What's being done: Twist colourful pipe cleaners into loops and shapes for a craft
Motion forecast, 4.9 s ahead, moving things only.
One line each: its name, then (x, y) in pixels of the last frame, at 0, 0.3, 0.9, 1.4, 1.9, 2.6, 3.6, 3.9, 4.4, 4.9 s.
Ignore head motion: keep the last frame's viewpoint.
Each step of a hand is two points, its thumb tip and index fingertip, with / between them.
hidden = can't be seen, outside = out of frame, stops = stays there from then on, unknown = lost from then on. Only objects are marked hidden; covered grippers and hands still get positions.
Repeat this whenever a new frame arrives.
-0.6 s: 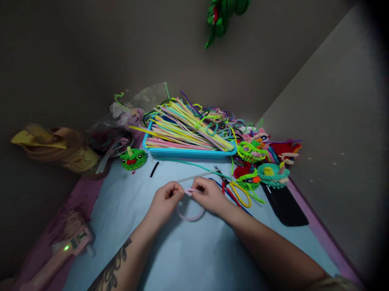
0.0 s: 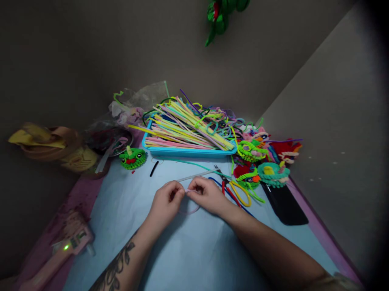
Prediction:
pale pink pipe cleaner loop: (188, 202) (191, 209) (192, 198) (193, 207) (193, 205) (191, 209) (191, 208) (192, 208) (190, 211) (191, 212)
left hand: (184, 190)/(183, 196) (186, 195)/(185, 198) (184, 190)/(186, 196) (188, 194)/(186, 199) (188, 193)/(188, 200) (185, 195)/(184, 198) (186, 193)/(183, 195) (186, 193)/(183, 196) (188, 194)/(185, 199) (188, 197)/(185, 202)
right hand: (188, 192)/(190, 194) (192, 191)/(187, 194) (188, 190)/(188, 189) (188, 192)/(188, 192) (193, 194)/(192, 199) (190, 192)/(193, 196) (191, 189)/(189, 193) (192, 191)/(190, 194) (191, 201)/(192, 200) (194, 196)/(195, 203)

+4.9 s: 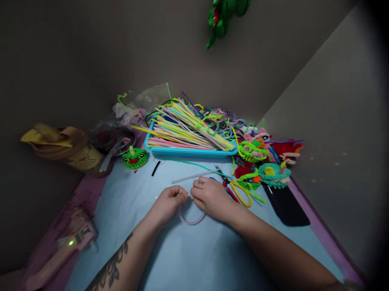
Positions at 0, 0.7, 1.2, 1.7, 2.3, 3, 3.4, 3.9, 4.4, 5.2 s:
pale pink pipe cleaner loop: (192, 210) (190, 199) (188, 201) (187, 200) (189, 208) (189, 193) (190, 188) (186, 192) stops
left hand: (189, 196)/(186, 201) (187, 186)/(183, 192) (183, 186)/(183, 191) (183, 185)/(182, 189) (186, 190)/(184, 197) (180, 181)/(182, 189) (184, 195)/(181, 200) unknown
right hand: (194, 195)/(196, 201) (191, 185)/(192, 183) (192, 190)/(186, 190) (190, 187)/(189, 190) (191, 192)/(194, 195) (194, 183)/(198, 186) (194, 181)/(197, 184) (192, 184)/(195, 187) stops

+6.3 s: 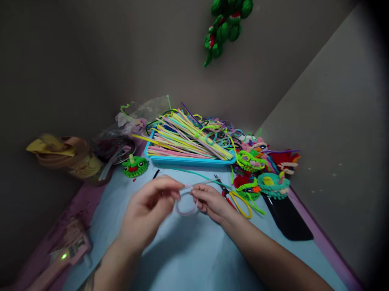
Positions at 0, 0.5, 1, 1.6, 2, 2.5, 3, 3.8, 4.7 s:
pale pink pipe cleaner loop: (186, 201) (187, 206) (191, 206) (191, 207) (190, 207) (191, 203) (189, 207) (185, 209) (177, 212)
left hand: (173, 187)/(177, 183) (180, 189)/(180, 193) (185, 193)/(185, 197) (186, 195)/(186, 200) (187, 194)/(186, 200) (183, 191)/(182, 198) (186, 194)/(183, 200) (171, 184)/(171, 188) (166, 217)/(174, 198)
right hand: (192, 191)/(195, 195) (191, 188)/(189, 193) (192, 191)/(195, 195) (193, 196)/(192, 199) (192, 196)/(192, 200) (194, 188)/(195, 192) (192, 194)/(193, 198) (193, 196)/(193, 199) (187, 213)/(180, 198)

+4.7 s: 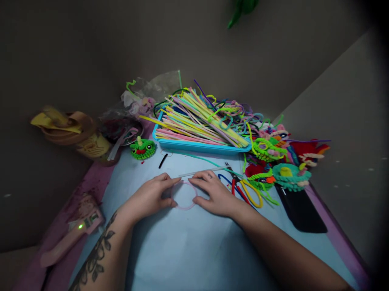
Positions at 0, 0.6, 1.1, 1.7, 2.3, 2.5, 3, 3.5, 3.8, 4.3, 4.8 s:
pale pink pipe cleaner loop: (184, 195) (185, 200) (197, 176) (194, 184) (188, 192) (189, 195) (189, 195) (188, 193) (185, 193) stops
straight grey pipe cleaner: (201, 171) (201, 171) (201, 171) (201, 171) (201, 171) (201, 171) (201, 171) (201, 171) (201, 171) (198, 162) (198, 161)
left hand: (174, 199)/(182, 182) (179, 186)/(175, 188) (183, 181)/(183, 176) (185, 181)/(182, 187) (188, 187)/(186, 190) (186, 186)/(186, 185) (183, 182)/(182, 186) (174, 175)/(174, 177) (171, 183)/(175, 182) (166, 179)/(172, 178) (173, 182)/(176, 184)
right hand: (195, 197)/(188, 182) (199, 187)/(193, 185) (207, 171)/(208, 179) (202, 174)/(201, 178) (194, 185)/(195, 188) (193, 185)/(196, 189) (194, 183)/(194, 185) (199, 179)/(195, 176) (197, 185)/(191, 181) (206, 177)/(196, 167) (194, 186)/(195, 186)

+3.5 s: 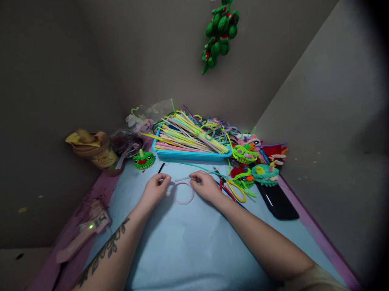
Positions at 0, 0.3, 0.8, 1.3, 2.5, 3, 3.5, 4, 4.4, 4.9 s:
pale yellow pipe cleaner: hidden hidden hidden hidden hidden hidden (180, 147) (176, 172) (172, 162) (167, 159)
straight grey pipe cleaner: (190, 178) (190, 178) (191, 168) stops
left hand: (171, 178)/(171, 180) (169, 186)/(172, 185) (165, 182)/(169, 182) (171, 184)/(173, 187) (171, 186)/(174, 187) (171, 187)/(174, 188) (169, 179)/(171, 176) (152, 172)/(155, 170) (145, 172)/(145, 168) (141, 172)/(141, 169)
right hand: (192, 181)/(189, 179) (190, 187)/(185, 184) (198, 180)/(190, 172) (188, 188)/(189, 188) (183, 142)/(182, 143) (177, 136)/(175, 139) (192, 144)/(194, 142) (191, 175)/(191, 170) (193, 143)/(192, 143) (172, 128)/(170, 127)

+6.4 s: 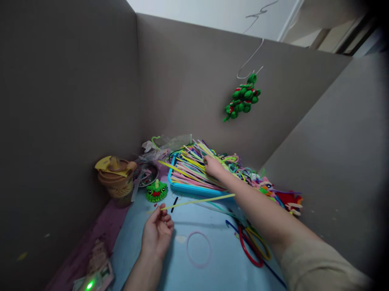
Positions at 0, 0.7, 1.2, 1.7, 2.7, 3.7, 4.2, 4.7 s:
pale yellow pipe cleaner: (193, 202) (195, 206) (195, 208) (194, 208) (188, 207) stops
right hand: (207, 165)/(204, 161) (202, 170)/(202, 167) (203, 170)/(199, 172) (200, 170)/(197, 170) unknown

